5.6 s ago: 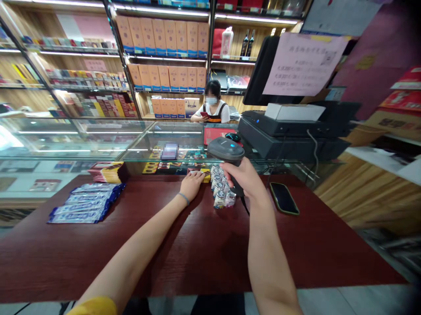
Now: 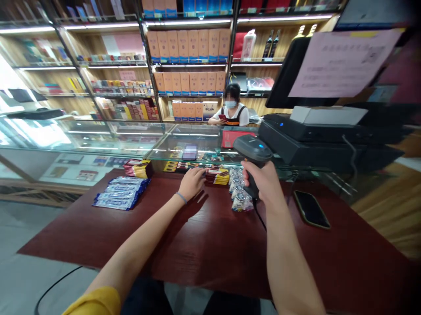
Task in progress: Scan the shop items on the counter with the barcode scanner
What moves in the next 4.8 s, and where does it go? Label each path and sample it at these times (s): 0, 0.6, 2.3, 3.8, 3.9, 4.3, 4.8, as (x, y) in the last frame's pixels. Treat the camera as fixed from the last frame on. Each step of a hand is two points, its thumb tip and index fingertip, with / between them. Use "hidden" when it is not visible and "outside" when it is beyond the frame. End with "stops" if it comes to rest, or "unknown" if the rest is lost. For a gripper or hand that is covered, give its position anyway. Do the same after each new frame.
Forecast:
gray barcode scanner: (253, 150) (198, 173) hidden hidden (258, 149) (266, 148) (255, 149)
yellow and red snack packet: hidden (137, 165) (161, 180) (219, 172) (220, 171) stops
left hand: (204, 180)/(208, 170) (142, 174)/(144, 164) (158, 182)/(157, 183) (211, 177)/(215, 174) (215, 179)/(218, 176) (219, 180)/(225, 175) (215, 182)/(222, 173)
right hand: (240, 162)/(244, 168) (190, 184)/(197, 188) unknown

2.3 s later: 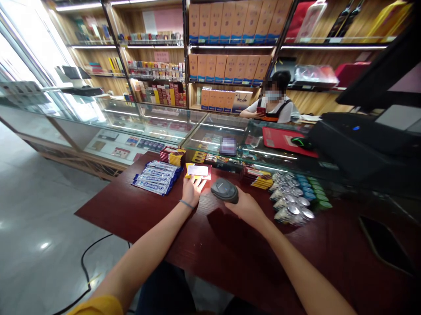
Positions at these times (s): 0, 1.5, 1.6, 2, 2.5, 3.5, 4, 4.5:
gray barcode scanner: hidden hidden (368, 162) (381, 162) (366, 161) (235, 181) (236, 180) hidden
yellow and red snack packet: (198, 171) (266, 174) (266, 173) (267, 172) (268, 172) hidden hidden hidden
yellow and red snack packet: hidden hidden hidden hidden hidden (176, 152) (175, 153) (195, 170)
left hand: (194, 173)/(193, 174) (255, 179)/(259, 177) (258, 181)/(262, 179) (262, 183)/(269, 178) (258, 185)/(268, 177) (172, 162)/(177, 151) (172, 157)/(175, 152) (195, 173)/(191, 171)

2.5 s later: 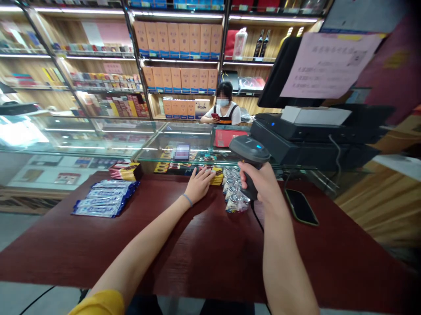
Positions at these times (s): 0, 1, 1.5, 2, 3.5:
gray barcode scanner: (250, 151) (180, 185) (181, 183) hidden (223, 161)
yellow and red snack packet: hidden (128, 167) (123, 168) (147, 181) (184, 168)
left hand: (208, 183)/(216, 174) (124, 178)/(129, 165) (120, 173)/(123, 167) (146, 185)/(143, 183) (184, 174)/(185, 166)
right hand: (236, 163)/(243, 169) (175, 198)/(181, 197) (175, 197)/(180, 196) unknown

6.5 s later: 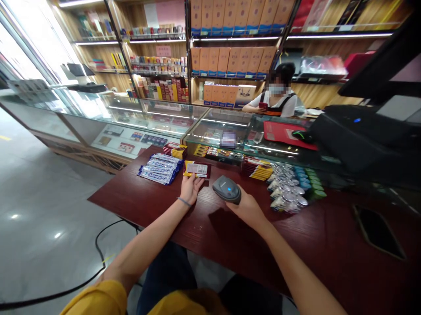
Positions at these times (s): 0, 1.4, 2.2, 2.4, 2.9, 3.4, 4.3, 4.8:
gray barcode scanner: (227, 190) hidden (289, 174) (264, 177) (249, 182) (245, 183) (238, 187) (279, 175)
yellow and red snack packet: (196, 170) (262, 163) hidden hidden hidden hidden hidden hidden
yellow and red snack packet: hidden hidden hidden (180, 147) (179, 149) (199, 162) (204, 169) (220, 167)
left hand: (196, 171)/(194, 170) (258, 170)/(263, 168) (211, 160)/(216, 154) (180, 155)/(185, 147) (177, 154)/(181, 151) (195, 165)/(194, 162) (203, 174)/(198, 171) (217, 168)/(215, 165)

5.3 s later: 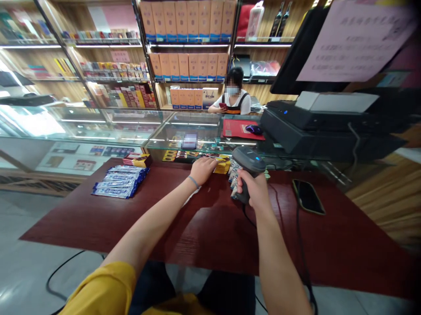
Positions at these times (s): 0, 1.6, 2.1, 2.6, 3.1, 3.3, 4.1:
gray barcode scanner: (249, 162) (203, 179) (205, 178) (195, 186) (195, 185) (207, 180) (255, 161)
yellow and red snack packet: hidden (140, 158) (136, 153) (163, 169) (164, 169) (169, 165) (222, 158)
left hand: (216, 166)/(218, 164) (145, 166)/(143, 156) (137, 158)/(139, 154) (155, 170)/(159, 170) (161, 173)/(159, 170) (167, 169)/(165, 166) (221, 163)/(225, 161)
right hand: (236, 169)/(239, 176) (197, 190)/(201, 188) (198, 189)/(202, 187) (194, 198)/(197, 183) (195, 197)/(198, 187) unknown

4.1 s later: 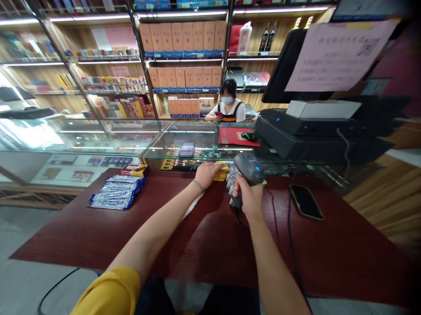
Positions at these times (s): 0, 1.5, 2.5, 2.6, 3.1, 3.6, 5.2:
gray barcode scanner: (249, 169) (189, 200) (187, 202) (187, 202) (192, 196) hidden (198, 193)
blue and white stick sachet: hidden (117, 205) (157, 181) (160, 181) (159, 181) (189, 195) hidden
left hand: (218, 171)/(222, 168) (109, 209)/(120, 200) (160, 185)/(162, 186) (161, 187)/(164, 187) (162, 187)/(166, 182) (184, 196)/(188, 191) (117, 211)/(121, 201)
right hand: (236, 174)/(238, 184) (184, 212)/(189, 203) (190, 214)/(190, 197) (190, 214)/(190, 198) (192, 208)/(196, 197) unknown

